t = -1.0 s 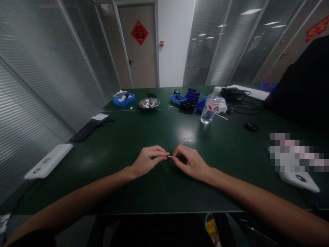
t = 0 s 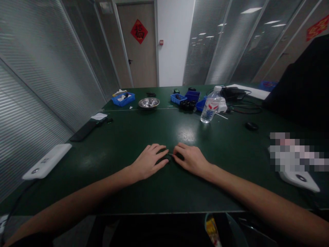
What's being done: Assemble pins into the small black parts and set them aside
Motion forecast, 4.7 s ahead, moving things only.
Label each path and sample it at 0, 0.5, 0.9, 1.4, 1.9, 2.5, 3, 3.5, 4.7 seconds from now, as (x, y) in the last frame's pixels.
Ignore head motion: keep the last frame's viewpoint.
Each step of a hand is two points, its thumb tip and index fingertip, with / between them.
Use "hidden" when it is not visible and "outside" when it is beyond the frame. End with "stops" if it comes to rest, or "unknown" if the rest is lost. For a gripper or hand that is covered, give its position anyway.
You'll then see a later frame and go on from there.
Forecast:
black-handled pin tool: (178, 156) (183, 149) stops
small black plastic part: (164, 158) (165, 161) (165, 161) (165, 161) (166, 160) (163, 155) (119, 135) (96, 134) (96, 134)
left hand: (167, 162)/(171, 153) (155, 147)/(161, 142) unknown
right hand: (175, 156)/(175, 156) (179, 150)/(180, 150) stops

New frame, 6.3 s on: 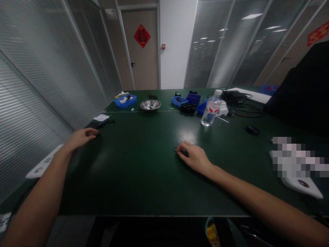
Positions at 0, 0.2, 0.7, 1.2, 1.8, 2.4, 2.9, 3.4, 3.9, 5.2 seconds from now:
black-handled pin tool: (182, 152) (182, 152) (183, 152) (182, 153) (182, 153) (181, 159) (181, 158) (182, 159) (182, 160) (183, 155)
small black plastic part: (97, 134) (96, 134) (95, 135) (95, 135) (99, 134) (164, 156) (165, 157) (168, 159) (169, 160) (166, 164)
left hand: (99, 137)/(98, 133) (93, 137)/(96, 132) (92, 136)/(95, 133) (93, 136)/(95, 134) (101, 136)/(101, 135) (167, 160)/(170, 152) (166, 159)/(171, 156) (166, 161)/(173, 157) (168, 162)/(173, 156) (168, 167)/(171, 161)
right hand: (180, 153)/(179, 152) (180, 153)/(179, 152) (180, 153)/(178, 152) (179, 154)/(178, 152) (178, 154)/(178, 152) (176, 160)/(176, 159) (176, 159)/(176, 160) (176, 161)/(176, 162) (175, 160)/(175, 162) (180, 155)/(181, 155)

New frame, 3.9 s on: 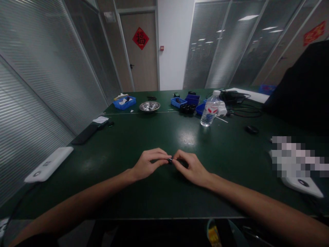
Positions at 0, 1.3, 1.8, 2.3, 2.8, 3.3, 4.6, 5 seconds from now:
small black plastic part: (169, 161) (165, 166) (166, 164) (166, 164) (167, 165) (166, 162) (95, 139) (95, 139)
left hand: (167, 163)/(173, 158) (167, 169)/(170, 162) (166, 170)/(169, 164) (165, 175)/(169, 148) (165, 168)/(172, 162) (164, 165)/(171, 161) (93, 139)/(96, 138) (93, 139)/(93, 138)
right hand: (174, 162)/(174, 164) (179, 156)/(180, 156) stops

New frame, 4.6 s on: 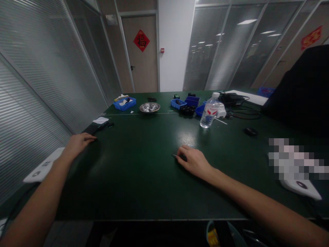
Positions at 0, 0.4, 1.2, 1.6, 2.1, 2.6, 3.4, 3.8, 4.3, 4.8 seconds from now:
black-handled pin tool: (181, 156) (182, 157) (181, 157) (181, 157) (181, 157) (180, 158) (179, 160) (179, 161) stops
small black plastic part: (95, 139) (95, 140) hidden hidden hidden (144, 150) (163, 159) (164, 161) stops
left hand: (93, 140)/(96, 138) (93, 140)/(93, 139) (94, 140)/(95, 140) (95, 139)/(94, 140) (94, 140)/(94, 140) (142, 152)/(145, 151) (163, 161)/(168, 158) stops
right hand: (178, 158)/(180, 158) (178, 157)/(180, 158) (178, 157)/(179, 157) (178, 158)/(179, 158) (178, 158)/(179, 158) (176, 160)/(177, 160) (175, 161)/(175, 161) (175, 163)/(175, 162) (174, 163)/(174, 163) (174, 164)/(173, 164)

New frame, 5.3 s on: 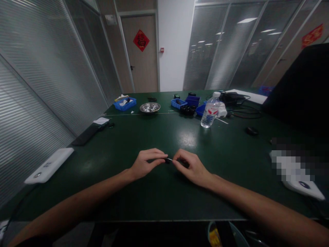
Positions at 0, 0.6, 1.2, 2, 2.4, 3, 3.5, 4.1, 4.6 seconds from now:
black-handled pin tool: (181, 163) (179, 168) (180, 161) (180, 158) (181, 158) (181, 153) stops
small black plastic part: (167, 161) (168, 168) (167, 163) stops
left hand: (164, 162)/(169, 156) (166, 168)/(172, 166) (166, 166)/(173, 158) (167, 161)/(174, 155) (166, 159)/(172, 155) (167, 162)/(171, 158) (166, 160)/(170, 157) (166, 162)/(171, 156) (168, 165)/(173, 151)
right hand: (175, 162)/(175, 164) (174, 168)/(172, 168) (174, 163)/(174, 163) (175, 159)/(175, 159) (178, 158)/(178, 158) (178, 154)/(175, 152) (179, 155)/(175, 153) stops

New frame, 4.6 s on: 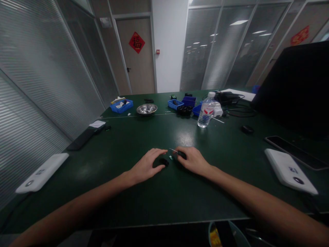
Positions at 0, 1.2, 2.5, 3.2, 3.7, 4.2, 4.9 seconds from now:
small black plastic part: (164, 163) (100, 144) (92, 144) stops
left hand: (165, 167)/(169, 153) (99, 145)/(102, 143) (90, 143)/(93, 142) stops

